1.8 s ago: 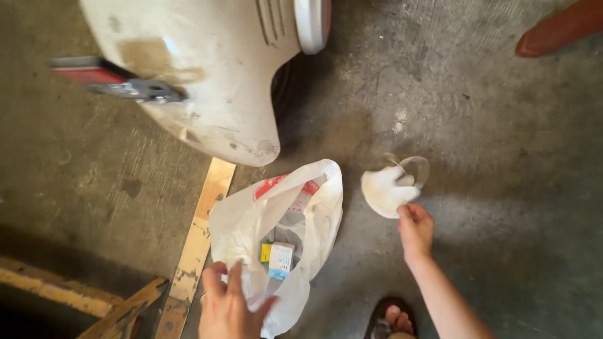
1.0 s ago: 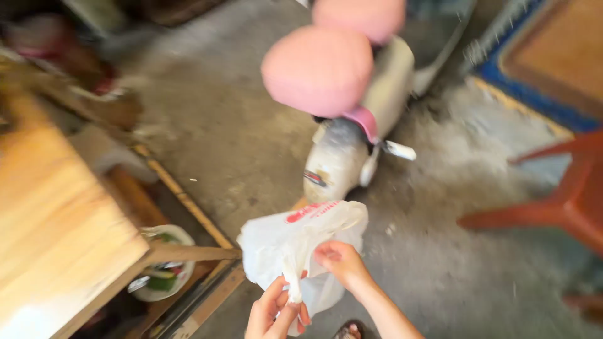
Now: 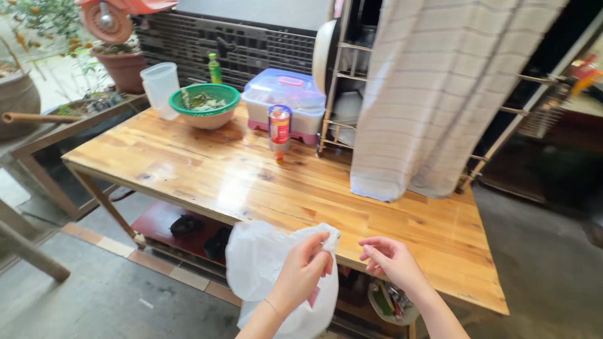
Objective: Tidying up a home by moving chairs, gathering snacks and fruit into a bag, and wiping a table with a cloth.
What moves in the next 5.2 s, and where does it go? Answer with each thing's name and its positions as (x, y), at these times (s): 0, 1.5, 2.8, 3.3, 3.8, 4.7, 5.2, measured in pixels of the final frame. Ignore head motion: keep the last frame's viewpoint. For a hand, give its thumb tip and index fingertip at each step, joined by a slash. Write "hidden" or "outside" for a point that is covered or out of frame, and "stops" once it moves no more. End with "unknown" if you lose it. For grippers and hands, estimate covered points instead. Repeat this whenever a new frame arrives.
white plastic bag with red print: (273, 278) (279, 213) (282, 195) (280, 184) (272, 181) (269, 181) (272, 193)
small green spray bottle: hidden hidden (351, 163) (348, 156) (321, 159) stops
left hand: (324, 257)/(334, 240) (311, 186)/(314, 184) (306, 165)/(311, 162) (305, 155)/(311, 152) (292, 156)/(296, 156) (291, 159)/(295, 158) (298, 171)/(301, 170)
right hand: (366, 248)/(359, 246) (351, 158)/(357, 155) (362, 167)/(351, 170) (353, 163)/(348, 163) (317, 168)/(324, 162) (330, 155)/(340, 165) (353, 194)/(359, 187)

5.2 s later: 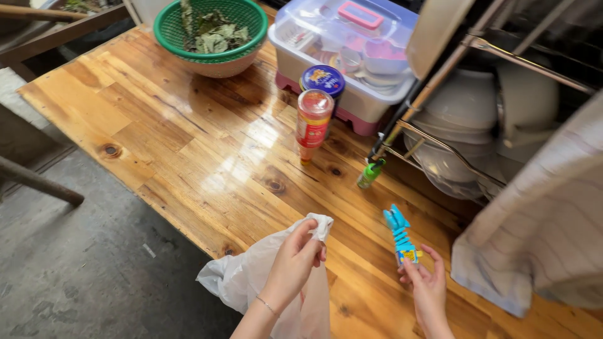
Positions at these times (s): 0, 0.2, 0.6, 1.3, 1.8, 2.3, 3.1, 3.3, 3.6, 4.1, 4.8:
white plastic bag with red print: (259, 282) (262, 292) (266, 316) (266, 335) outside outside (262, 338) outside outside outside hidden
blue shark grabber toy: (401, 235) (406, 252) (374, 268) (330, 278) (344, 276) (339, 251) (340, 221) stops
left hand: (317, 243)/(324, 236) (321, 250)/(329, 243) (321, 275)/(329, 251) (342, 278)/(330, 271) (342, 278)/(335, 270) (308, 269)/(307, 265) (268, 262)/(265, 268) (243, 278)/(242, 283) outside outside unknown
right hand: (406, 261)/(419, 248) (403, 285)/(411, 264) (379, 285)/(377, 273) (357, 268)/(338, 263) (362, 273)/(345, 261) (355, 254)/(344, 244) (343, 237)/(352, 211) (355, 233)/(361, 208) (375, 225)/(373, 216) outside unknown

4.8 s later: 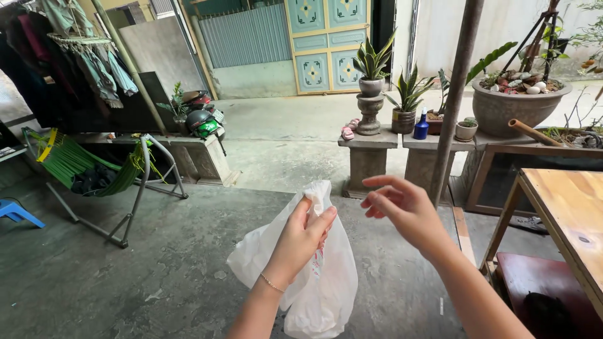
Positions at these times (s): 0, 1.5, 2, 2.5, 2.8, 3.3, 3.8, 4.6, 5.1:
white plastic bag with red print: (306, 268) (409, 275) outside hidden hidden hidden hidden hidden hidden
left hand: (333, 209)/(322, 219) (363, 224)/(359, 209) outside unknown
right hand: (369, 195)/(362, 186) (516, 273)/(504, 271) outside unknown

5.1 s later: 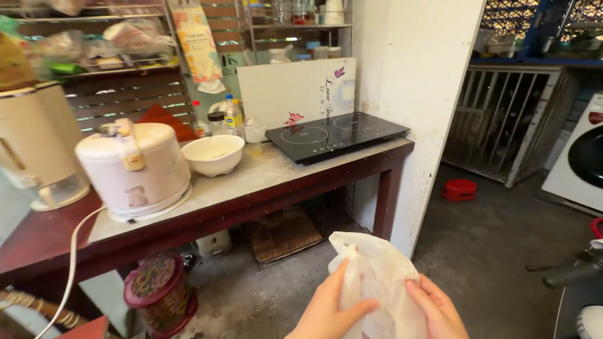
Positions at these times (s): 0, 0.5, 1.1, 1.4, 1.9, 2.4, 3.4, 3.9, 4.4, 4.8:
white plastic bag with red print: (377, 287) (313, 208) (259, 156) (248, 147) (243, 151) (234, 164) (219, 196) (207, 225) (252, 221) (320, 193)
clear plastic cup with dome lid: (254, 135) (254, 135) (254, 135) (256, 135) (257, 115) (248, 157) hidden hidden hidden hidden
left hand: (372, 302)/(355, 253) (264, 201)/(269, 184) (237, 165)/(238, 156) (232, 153)/(237, 143) (234, 152)/(228, 145) (236, 155)/(214, 147) (207, 176)/(195, 170) (167, 216)/(152, 204) (228, 186)/(225, 180) (290, 180)/(293, 180)
right hand: (408, 283)/(396, 274) (369, 203)/(367, 202) (259, 133)/(272, 118) (251, 136)/(259, 117) (260, 111)/(259, 95) (258, 155)/(235, 144) (223, 208)/(217, 219) (261, 211)/(260, 210) (279, 251)/(272, 255) (360, 211)/(360, 203)

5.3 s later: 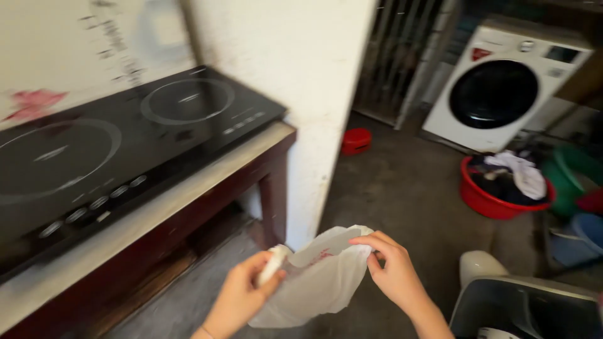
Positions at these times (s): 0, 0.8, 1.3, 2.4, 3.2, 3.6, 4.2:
white plastic bag with red print: (311, 281) (436, 181) (400, 139) (330, 68) (306, 75) (271, 78) (207, 97)
left hand: (282, 274)/(284, 266) (413, 166)/(415, 164) (381, 117)/(382, 122) (349, 52)/(342, 50) (300, 50)/(297, 47) (273, 66)/(272, 65) (256, 118)/(248, 121)
right hand: (373, 258)/(350, 244) (482, 183)/(484, 175) (426, 130)/(423, 125) (346, 57)/(344, 56) (305, 79)/(290, 74) (264, 77)/(261, 82) (206, 86)/(198, 84)

